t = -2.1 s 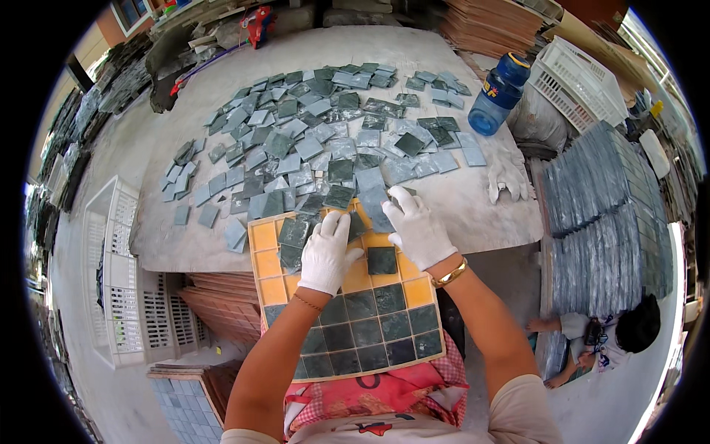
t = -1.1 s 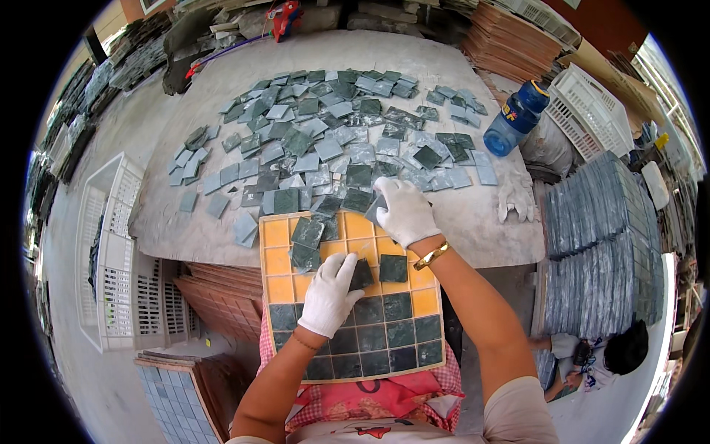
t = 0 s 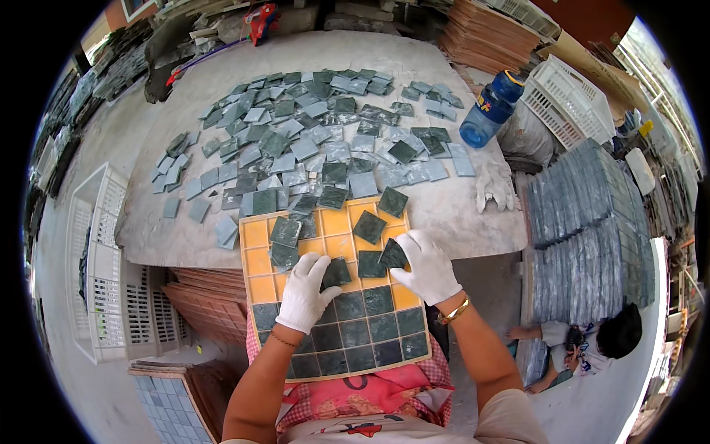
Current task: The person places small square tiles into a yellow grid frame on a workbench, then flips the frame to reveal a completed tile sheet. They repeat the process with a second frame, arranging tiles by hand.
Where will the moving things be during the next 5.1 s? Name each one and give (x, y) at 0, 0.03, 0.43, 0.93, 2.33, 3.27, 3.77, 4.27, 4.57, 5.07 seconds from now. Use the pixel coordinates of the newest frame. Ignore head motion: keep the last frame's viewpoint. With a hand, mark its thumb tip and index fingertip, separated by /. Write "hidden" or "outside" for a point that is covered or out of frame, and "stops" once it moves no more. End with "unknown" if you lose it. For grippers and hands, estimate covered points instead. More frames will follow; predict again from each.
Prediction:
dark green square tile: (336, 273) (337, 273) (316, 282) stops
dark green square tile: (372, 264) (372, 264) (372, 264) (372, 264) (372, 264) (372, 264) (372, 264) (372, 264) (345, 265) (346, 280)
veined green square tile: (286, 231) (286, 231) (286, 231) (292, 252) (349, 315) (227, 325) (226, 335) hidden hidden hidden
dark green square tile: (394, 254) (393, 245) hidden hidden (396, 235) stops
left hand: (336, 292)/(327, 259) (337, 292)/(328, 258) (289, 288)/(281, 262) (319, 266)/(276, 232) (348, 334)/(346, 308) (221, 325)/(224, 312) (225, 344)/(226, 326) (92, 294)/(86, 282) (270, 288)/(267, 264) (297, 273)/(281, 243)
right hand: (395, 263)/(398, 232) (394, 258)/(397, 227) (346, 276)/(340, 249) (302, 235)/(312, 207) (390, 278)/(391, 254) (370, 327)/(360, 299) (397, 311)/(393, 288) (372, 294)/(370, 271) (356, 279)/(346, 251) (351, 287)/(345, 263)

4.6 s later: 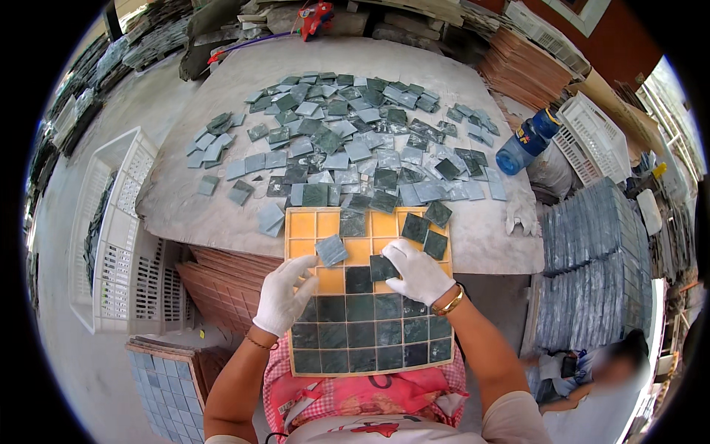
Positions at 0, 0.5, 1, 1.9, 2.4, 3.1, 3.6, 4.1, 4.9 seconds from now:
green tile with gray back: (331, 251) (332, 253) (322, 263) (323, 280) (333, 281) stops
gray-green square tile: (353, 223) (353, 223) (350, 226) (390, 251) (410, 279) hidden hidden (413, 278) (413, 278)
dark square tile: hidden hidden hidden (357, 203) (357, 203) (357, 203) (361, 204) (313, 302) hidden
left hand: (307, 281)/(307, 257) (333, 269)/(322, 238) (319, 272)/(318, 256) (321, 298)/(316, 269) (325, 301)/(326, 273) (320, 294)/(317, 275) (357, 314)/(348, 279) (304, 292)/(311, 275) (207, 295)/(219, 291)
right hand: (391, 282)/(386, 254) (385, 289)/(383, 265) (356, 237)/(344, 212) (391, 266)/(397, 237) (410, 292)/(411, 270) (387, 258)/(392, 251) (361, 214)/(369, 201) (335, 313)/(330, 292) (382, 224)/(388, 199)

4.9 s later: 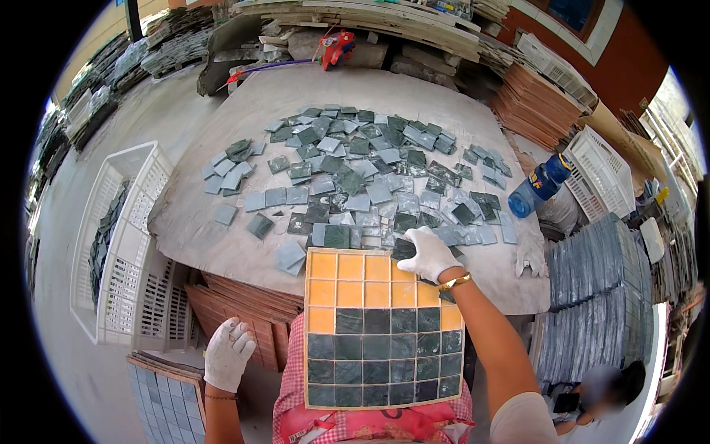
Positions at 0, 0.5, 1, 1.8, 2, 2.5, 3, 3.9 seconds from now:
dark green square tile: (435, 270) (435, 270) (435, 270) (435, 270) (435, 270) (435, 270) (435, 270) (419, 252)
dark green square tile: (404, 249) (379, 293) (379, 293) (380, 290) (379, 293) (379, 295) hidden hidden
left hand: (222, 323)/(234, 319) (293, 345)/(296, 335) (371, 357)/(376, 345) (379, 293)/(372, 281) (375, 280)/(369, 275) (372, 295)/(369, 281) (91, 221)/(85, 218) (295, 329)/(294, 318)
right hand: (401, 264)/(406, 240) (403, 284)/(402, 266) (406, 287)/(400, 273) (442, 303)/(444, 295) (443, 313)/(445, 305) (464, 323)/(464, 315) (452, 295)/(456, 283) (416, 268)/(425, 241)

